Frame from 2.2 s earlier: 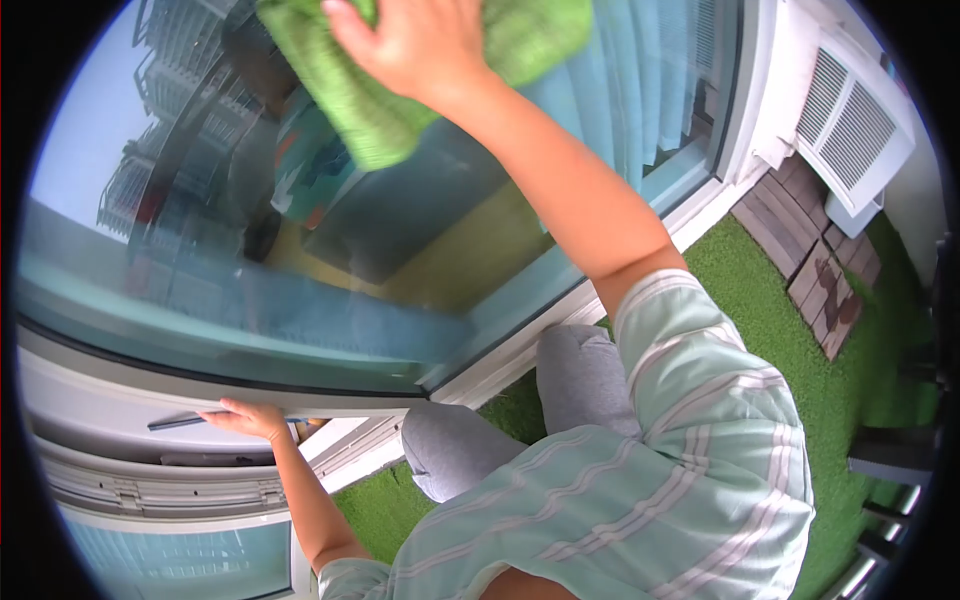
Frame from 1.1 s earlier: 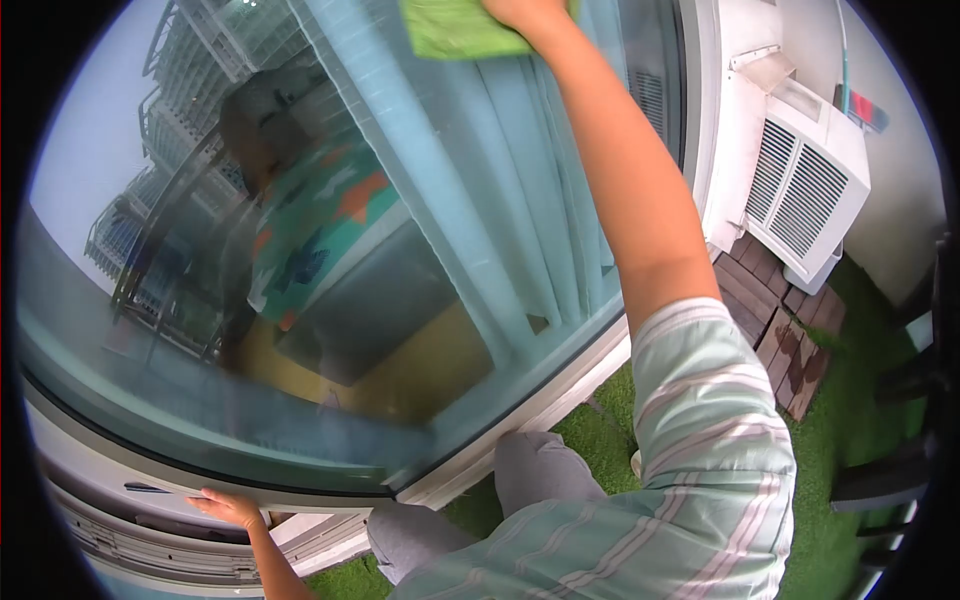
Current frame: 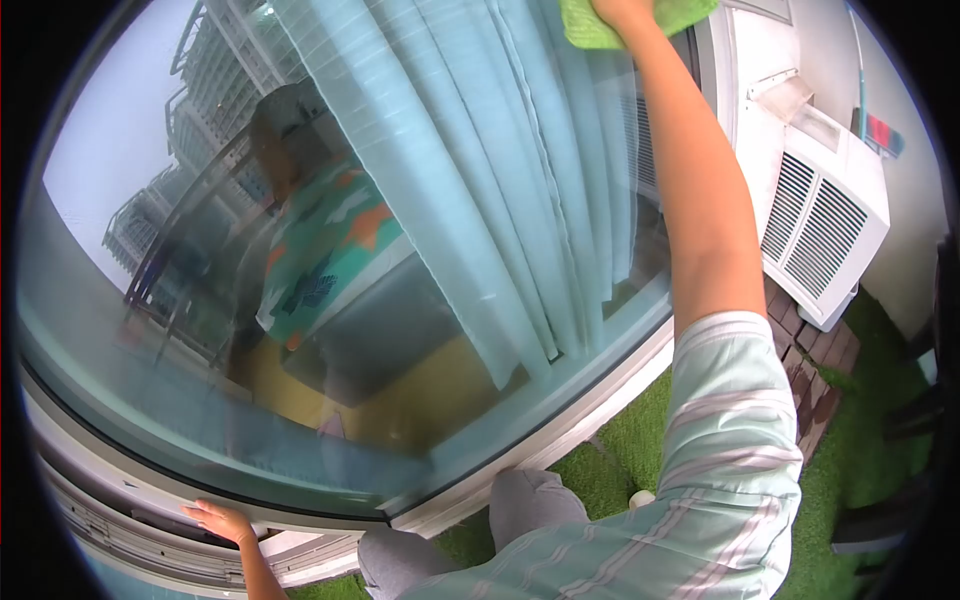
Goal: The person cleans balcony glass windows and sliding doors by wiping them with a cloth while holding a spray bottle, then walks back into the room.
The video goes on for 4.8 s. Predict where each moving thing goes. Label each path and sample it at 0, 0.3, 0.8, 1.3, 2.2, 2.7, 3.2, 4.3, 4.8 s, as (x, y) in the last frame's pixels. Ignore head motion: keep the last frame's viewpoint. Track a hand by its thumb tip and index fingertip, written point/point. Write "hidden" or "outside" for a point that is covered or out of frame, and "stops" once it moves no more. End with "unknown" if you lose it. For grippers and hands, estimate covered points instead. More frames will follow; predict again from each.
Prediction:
green cleaning cloth: (633, 18) (686, 235) (615, 341) (575, 199) (399, 341) (259, 438) (350, 511) (453, 466) (498, 436)
left hand: (196, 501)/(180, 505) (192, 500)/(179, 506) (195, 500)/(181, 506) (197, 498)/(182, 503) (199, 497)/(181, 499) (199, 499)/(180, 498) (295, 573)/(285, 572) (349, 579)/(328, 574) (362, 564)/(351, 552)
right hand: outside (681, 219)/(680, 208) (629, 288)/(625, 286) (558, 127)/(573, 117) (398, 406)/(417, 379) (274, 451)/(246, 417) (330, 521)/(329, 524) (453, 471)/(445, 457) (488, 447)/(478, 436)

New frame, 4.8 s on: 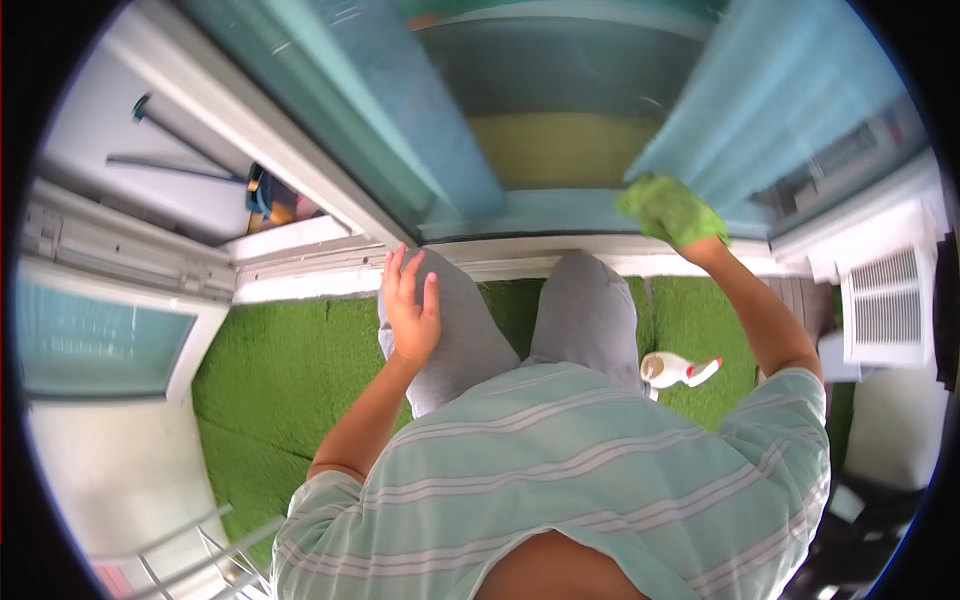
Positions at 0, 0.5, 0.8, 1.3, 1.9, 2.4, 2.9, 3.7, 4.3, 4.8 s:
green cleaning cloth: (670, 210) (553, 333) (527, 232) (203, 538) hidden hidden hidden hidden hidden hidden
white spray bottle with red nozzle: (675, 369) (675, 369) (675, 369) (643, 339) hidden hidden hidden (74, 412) hidden hidden
left hand: (432, 275)/(422, 254) (512, 229)/(540, 236) (497, 192)/(528, 209) (129, 454)/(144, 448) unknown
right hand: (654, 214)/(647, 198) (689, 333)/(711, 314) (685, 367)/(691, 362) (653, 366)/(663, 329) unknown

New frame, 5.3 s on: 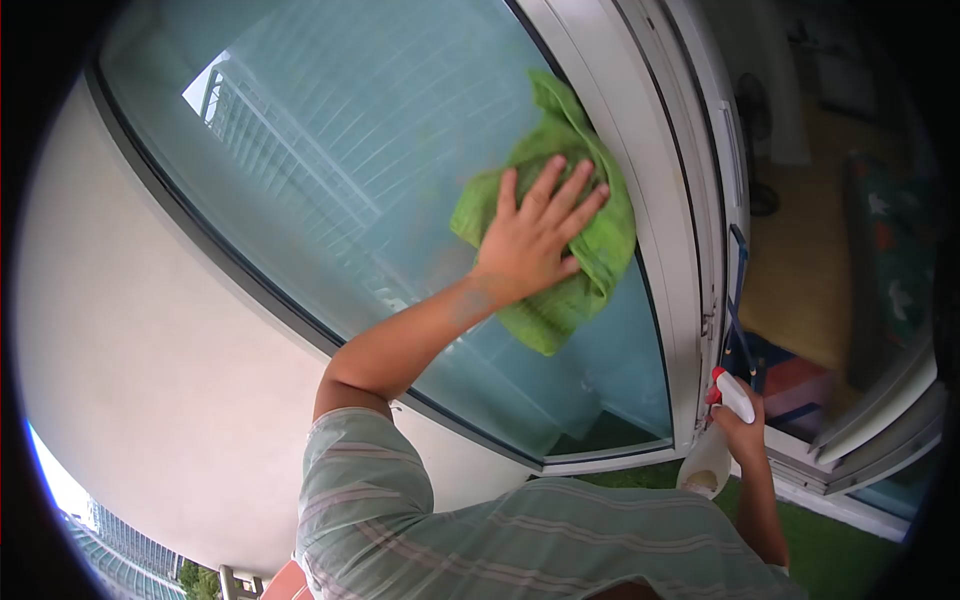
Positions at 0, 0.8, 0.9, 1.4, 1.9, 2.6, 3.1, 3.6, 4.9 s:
green cleaning cloth: (552, 217) (408, 128) (530, 187) (503, 251) (456, 253) (450, 339) (448, 372) (313, 261) (495, 418)
white spray bottle with red nozzle: (717, 435) (741, 443) (741, 447) (729, 456) (690, 466) (584, 473) (521, 471) (522, 477) (584, 454)
left hand: (577, 257)/(591, 200) (458, 62)/(422, 15) (545, 204)/(530, 155) (490, 256)/(480, 215) (476, 280)/(452, 240) unknown
right hand: (716, 410)/(714, 381) (749, 413)/(752, 384) (750, 418)/(751, 386) (742, 422)/(745, 388) (701, 434)/(705, 400) unknown

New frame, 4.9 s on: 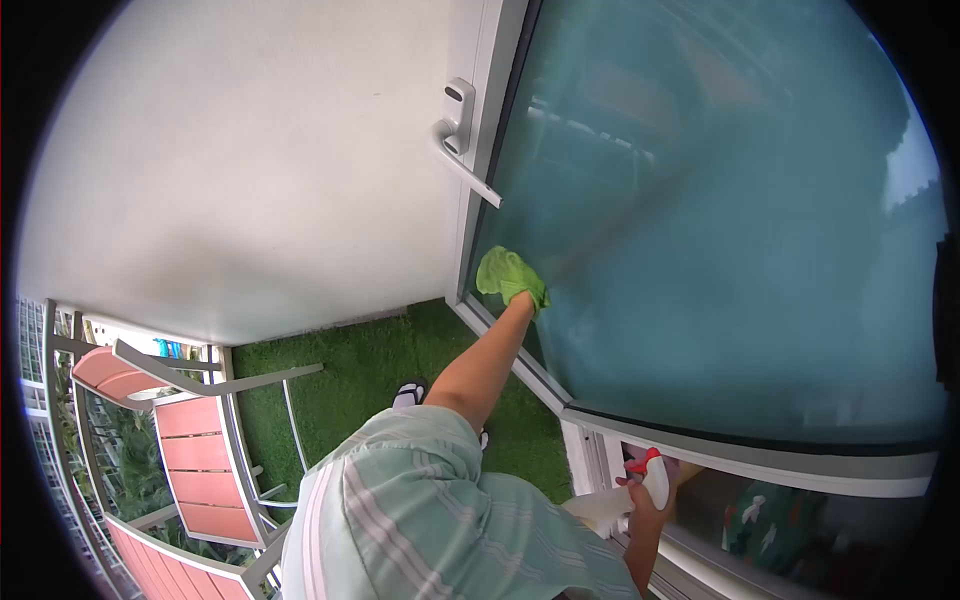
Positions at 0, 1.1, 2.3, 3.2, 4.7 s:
green cleaning cloth: (510, 276) (641, 311) (776, 402) (570, 390) (514, 405)
white spray bottle with red nozzle: (618, 499) (568, 508) (570, 552) (555, 514) (554, 478)
left hand: (569, 274)/(560, 255) (640, 331)/(654, 309) (773, 411)/(802, 385) (556, 389)/(570, 389) (501, 383)/(525, 389)
right hand: (634, 483)/(646, 452) (585, 489)/(598, 477) (585, 545)/(600, 539) (557, 511)/(570, 506) (547, 457)/(573, 426)

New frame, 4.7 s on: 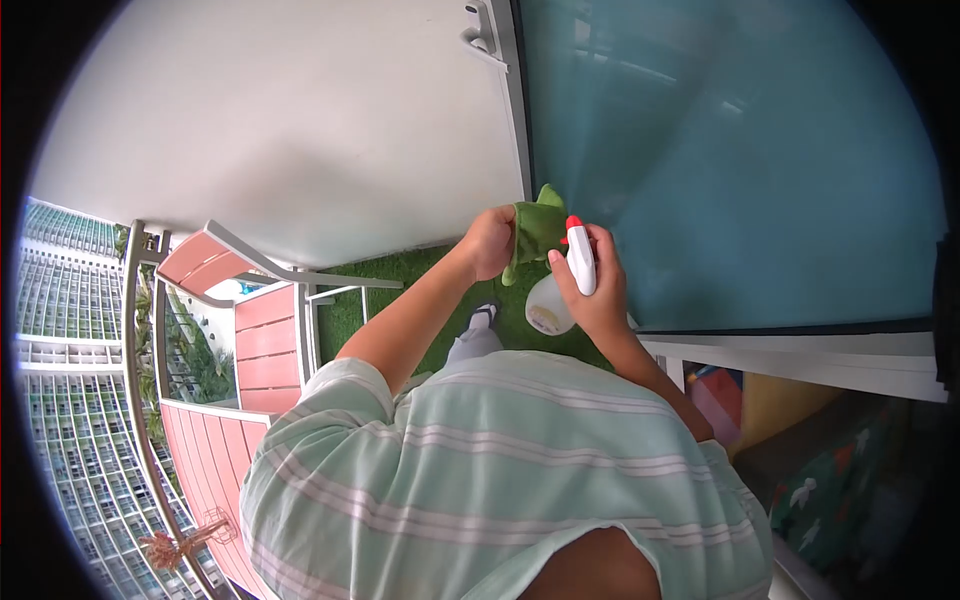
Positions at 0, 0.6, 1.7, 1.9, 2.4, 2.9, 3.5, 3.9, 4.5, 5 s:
green cleaning cloth: (535, 229) (495, 356) (721, 236) (618, 83) (656, 309) (550, 197) (557, 236) (614, 309) (550, 236) (552, 222)
white spray bottle with red nozzle: (562, 283) (474, 379) (424, 381) (417, 400) (438, 398) (449, 384) (442, 379) (459, 380) (450, 386) (436, 392)
left hand: (523, 207)/(545, 215) (493, 392)/(493, 359) (430, 385)/(423, 360) (422, 399)/(414, 381) (442, 395)/(432, 385) (461, 381)/(450, 371) (453, 379)/(441, 369) (470, 381)/(457, 372) (460, 387)/(450, 378) (446, 394)/(434, 383)
right hand: (553, 255)/(578, 230) (514, 289)/(499, 284) (759, 215)/(747, 148) (585, 105)/(563, 57) (658, 334)/(645, 320) (559, 215)/(543, 200) (565, 245)/(556, 238) (624, 324)/(616, 315) (557, 253)/(548, 244) (565, 227)/(557, 223)

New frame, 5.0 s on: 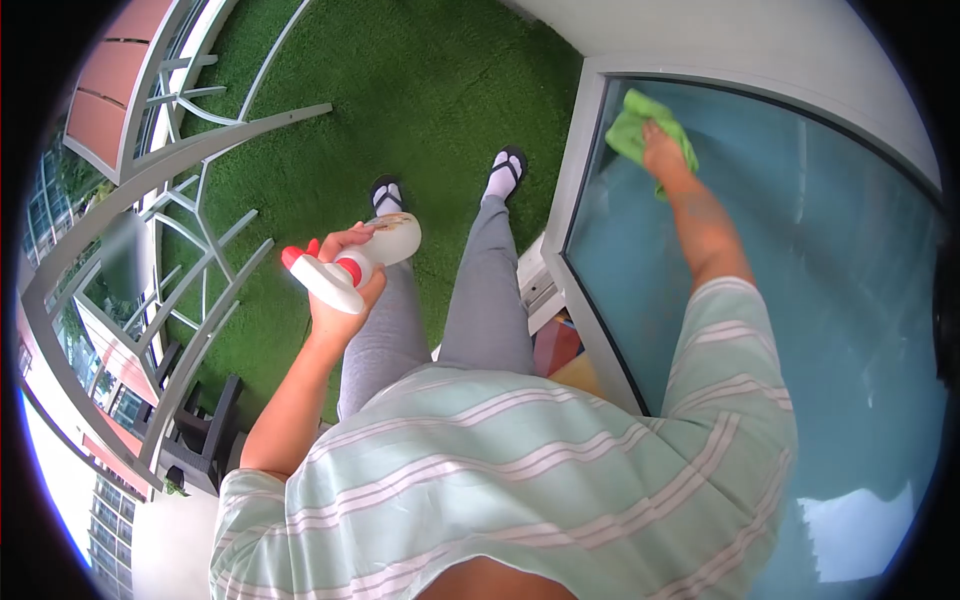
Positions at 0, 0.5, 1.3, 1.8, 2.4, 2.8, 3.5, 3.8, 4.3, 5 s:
green cleaning cloth: (648, 133) (613, 305) (681, 444) outside outside (622, 422) (546, 252) (562, 307) (574, 335) (567, 341)
white spray bottle with red nozzle: (360, 258) (358, 269) (359, 376) (471, 481) (512, 466) (494, 359) (506, 299) (501, 306) (515, 335) (569, 466)
left hand: (374, 270)/(366, 241) (378, 283)/(366, 250) (384, 392)/(387, 359) (476, 487)/(500, 473) (521, 470)/(548, 455) (492, 367)/(524, 344) (490, 301)/(519, 298) (485, 308)/(511, 306) (499, 337)/(523, 335) (556, 477)/(581, 459)
right hand: (654, 158)/(648, 139) (604, 314)/(603, 303) (650, 453)/(676, 428) (698, 593)/outside outside (656, 403)/(658, 413) (560, 238)/(559, 233) (573, 290)/(578, 286) (577, 322)/(583, 323) (591, 340)/(592, 330)

